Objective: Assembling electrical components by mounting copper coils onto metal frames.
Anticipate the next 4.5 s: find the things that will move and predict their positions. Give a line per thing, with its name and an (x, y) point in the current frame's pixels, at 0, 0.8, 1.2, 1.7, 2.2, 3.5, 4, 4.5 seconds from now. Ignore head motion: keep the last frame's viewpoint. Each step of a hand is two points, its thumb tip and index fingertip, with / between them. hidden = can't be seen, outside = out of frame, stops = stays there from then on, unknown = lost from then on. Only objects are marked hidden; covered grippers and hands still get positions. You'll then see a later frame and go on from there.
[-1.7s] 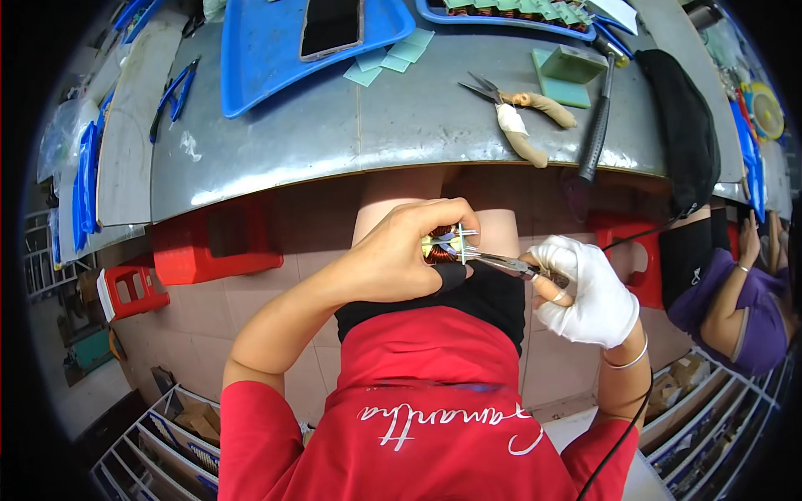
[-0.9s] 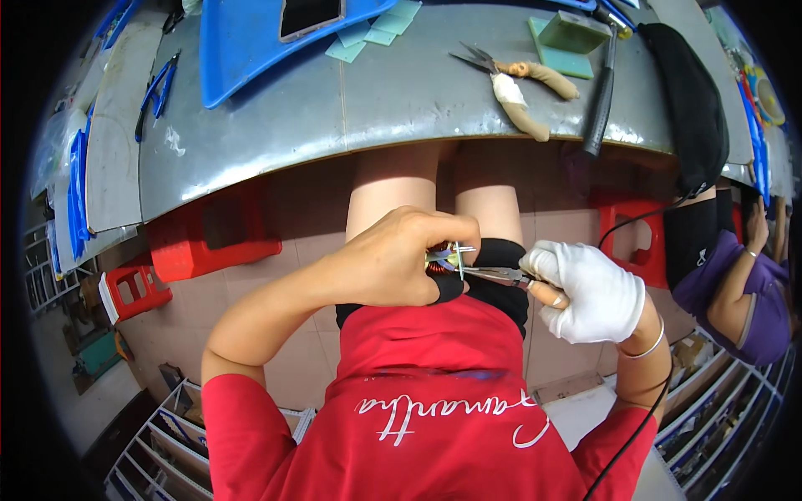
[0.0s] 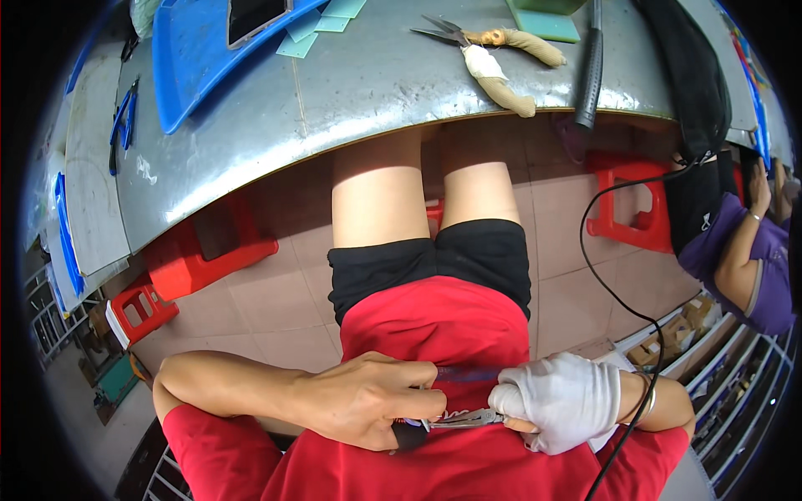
copper coil with green base plate: (417, 422) (417, 270) (422, 242) (432, 222) (438, 190) (398, 145) (403, 123) (419, 100)
pliers with orange handles: (493, 417) (508, 269) (495, 263) (507, 247) (637, 40) (627, 41) stops
pliers with tape-wrapped handles: (470, 43) (470, 43) (470, 43) (470, 43) (470, 43) (524, 148) (570, 129) (630, 96)
left hand: (394, 428)/(428, 414) (439, 308)/(447, 272) (440, 257)/(450, 235) (451, 236)/(457, 216) (458, 207)/(464, 168) (402, 161)/(399, 96) (417, 162)/(407, 86) (402, 108)/(411, 71)
right hand: (524, 433)/(519, 410) (520, 288)/(499, 256) (508, 292)/(494, 265) (518, 283)/(511, 249) (615, 45)/(639, 42) (528, 194)/(514, 129) (555, 169)/(571, 116) (593, 113)/(628, 93)

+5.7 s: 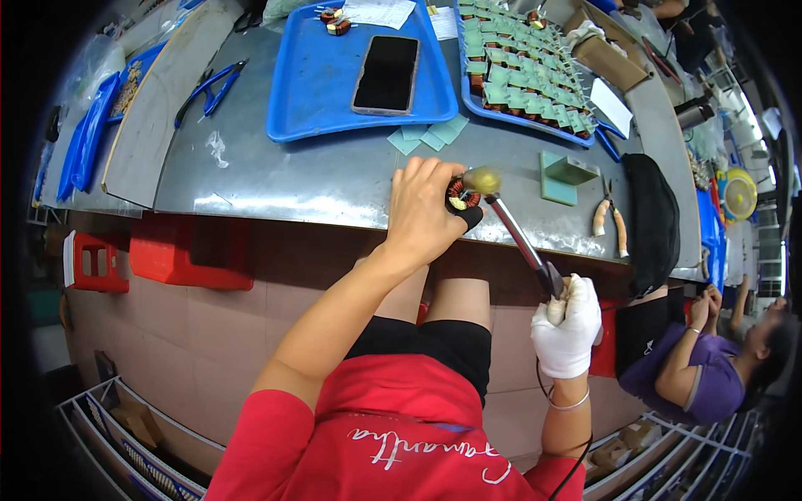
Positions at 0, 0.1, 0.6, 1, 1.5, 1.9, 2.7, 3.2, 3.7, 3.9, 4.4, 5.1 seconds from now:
copper coil with green base plate: (462, 195) (461, 193) (462, 193) (462, 201) (457, 191) (524, 155) (573, 156) stops
pliers with tape-wrapped handles: (558, 291) (558, 288) (548, 289) (541, 289) (569, 287) (592, 304) (627, 281) (613, 274) (631, 276) (628, 273) (634, 277) (616, 278)
mallet with yellow tip and black grip: (516, 233) (518, 228) (512, 230) (506, 234) (546, 228) (590, 245) (630, 222) (606, 220) (606, 209) (607, 203) (616, 209) (620, 220)
left hand: (471, 208)/(460, 174) (470, 206)/(459, 173) (469, 209)/(459, 176) (460, 213)/(456, 180) (464, 206)/(460, 168) (532, 185)/(538, 131) (577, 173)/(583, 137) (574, 172)/(576, 137) (578, 176)/(579, 136) (585, 175)/(576, 126) (570, 174)/(576, 128) (579, 173)/(576, 130)
right hand: (554, 305)/(564, 285) (552, 304)/(561, 281) (540, 300)/(545, 286) (536, 308)/(542, 293) (545, 306)/(557, 288) (559, 316)/(580, 297) (597, 289)/(612, 275) (590, 292)/(601, 278) (623, 286)/(634, 272) (623, 280)/(632, 269) (626, 280)/(636, 275) (591, 284)/(609, 271)

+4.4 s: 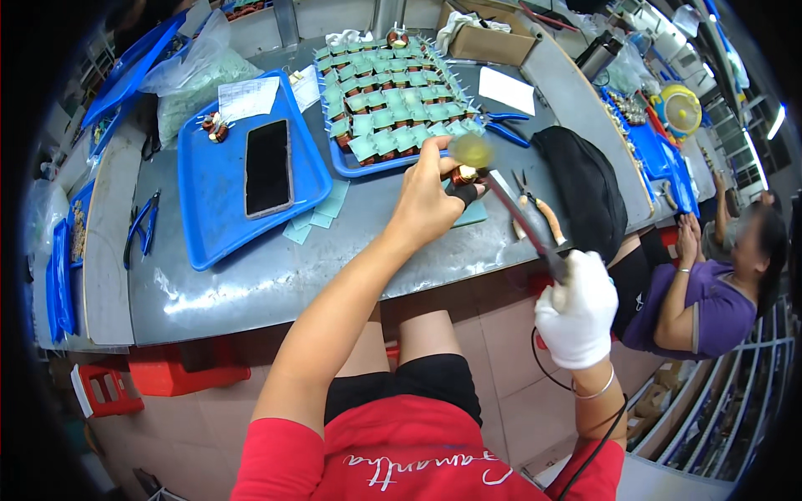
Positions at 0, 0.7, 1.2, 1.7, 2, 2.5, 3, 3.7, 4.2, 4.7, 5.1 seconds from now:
copper coil with green base plate: (466, 177) (466, 174) (463, 173) (422, 201) (370, 285) (376, 334) (389, 351) (391, 346) (390, 351) (393, 354) (397, 348)
pliers with tape-wrapped handles: (560, 278) (550, 278) (559, 272) (552, 240) (539, 238) (446, 347) (443, 357) (441, 352) (437, 351) (441, 353) (440, 357)
mallet with yellow tip and black grip: (519, 215) (543, 217) (556, 222) (532, 218) (526, 234) stops
left hand: (468, 193)/(457, 145) (476, 189)/(457, 147) (473, 187)/(456, 149) (440, 213)/(436, 166) (376, 301)/(359, 264) (383, 344)/(375, 316) (394, 357)/(388, 334) (402, 354)/(400, 334) (416, 363)/(397, 340) stops
right hand: (557, 281)/(564, 274) (528, 291)/(544, 271) (527, 297)/(537, 278) (534, 263)/(539, 237) (520, 255)/(543, 237) (431, 387)/(431, 346) (450, 377)/(438, 346) (458, 363)/(442, 344) (447, 364)/(436, 339) (454, 371)/(440, 345) (445, 375)/(435, 348)

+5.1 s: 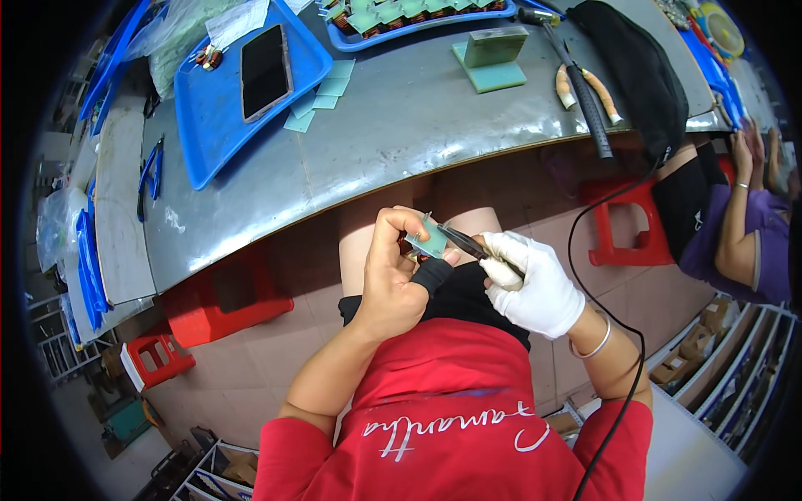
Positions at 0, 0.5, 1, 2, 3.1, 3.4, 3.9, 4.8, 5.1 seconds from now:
copper coil with green base plate: (424, 240) (420, 221) (428, 236) (429, 242) (457, 250) (431, 232) (462, 242) (424, 214) (426, 212)
pliers with tape-wrapped handles: (481, 253) (511, 234) (490, 243) (489, 250) (508, 245) (477, 229) (511, 234) (487, 233) (492, 221)
left hand: (454, 258)/(423, 232) (418, 234)/(406, 188) (435, 247)/(438, 219) (443, 253)/(447, 230) (456, 263)/(449, 235) (442, 244)/(431, 222) (466, 257)/(449, 229) (433, 248)/(405, 181) (417, 233)/(409, 181)
right hand: (489, 277)/(474, 242) (502, 260)/(507, 224) (497, 266)/(487, 231) (511, 276)/(493, 245) (519, 250)/(498, 228) (484, 241)/(462, 216) (500, 252)/(494, 233) (477, 274)/(472, 225) (471, 262)/(474, 210)

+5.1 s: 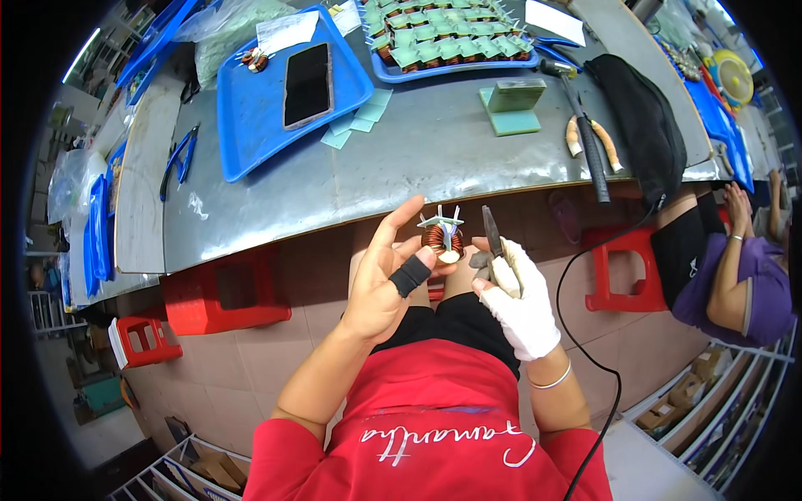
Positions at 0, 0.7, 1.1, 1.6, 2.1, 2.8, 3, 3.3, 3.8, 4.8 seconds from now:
copper coil with green base plate: (441, 235) (450, 251) (445, 255) (444, 238) (443, 237) (444, 236) (441, 228) (406, 178) (426, 168) (428, 169)
pliers with tape-wrapped handles: (497, 250) (493, 245) (486, 251) (512, 246) (513, 248) (497, 253) (500, 247) (605, 153) (626, 153) (546, 234)
mallet with yellow tip and black grip: (584, 128) (584, 128) (584, 128) (584, 128) (584, 128) (584, 128) (584, 128) (577, 114) (593, 89) (476, 183)
left hand: (432, 252)/(428, 207) (420, 250)/(438, 225) (455, 282)/(448, 228) (446, 269)/(426, 206) (446, 267)/(425, 205) (445, 264)/(425, 211) (442, 253)/(425, 206) (419, 198)/(397, 158) (439, 181)/(416, 154) (432, 179)/(417, 155)
right hand: (475, 285)/(482, 240) (460, 275)/(470, 238) (456, 284)/(471, 238) (475, 283)/(489, 235) (477, 284)/(490, 239) (466, 290)/(470, 245) (475, 276)/(486, 232) (585, 169)/(611, 155) (601, 175)/(622, 154) (544, 247)/(548, 234)

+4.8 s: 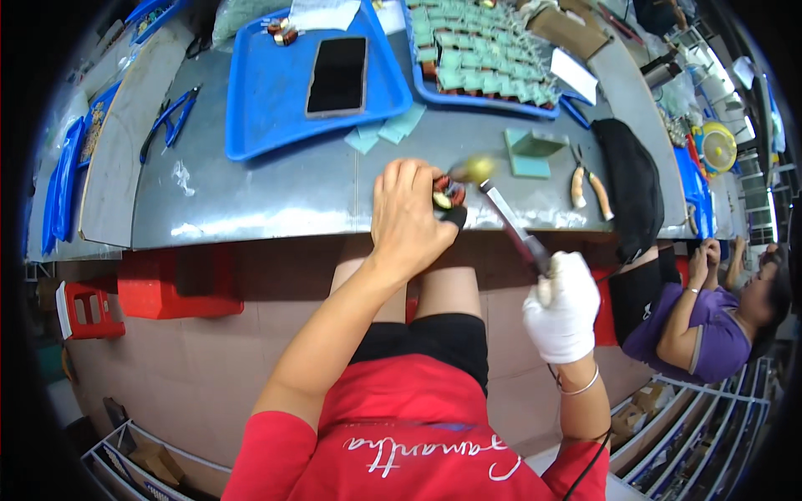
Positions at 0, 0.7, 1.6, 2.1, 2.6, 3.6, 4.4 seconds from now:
copper coil with green base plate: (447, 193) (436, 186) (453, 210) (453, 206) (449, 199) (443, 238) (469, 290)
pliers with tape-wrapped handles: (546, 273) (542, 291) (525, 306) (579, 273) (600, 188) (511, 268) (513, 284)
mallet with yellow tip and black grip: (510, 222) (538, 242) (520, 257) (581, 230) (588, 167) (604, 188) (604, 188)
left hand: (448, 203)/(440, 177) (423, 185)/(419, 144) (456, 215)/(451, 189) (464, 224)/(446, 172) (461, 232)/(441, 165) (466, 262)/(446, 229) (472, 326)/(471, 285)
right hand: (541, 284)/(550, 273) (510, 309)/(524, 293) (505, 323)/(520, 302) (554, 289)/(570, 269) (591, 200)/(604, 189) (500, 293)/(508, 250) (514, 301)/(500, 264)

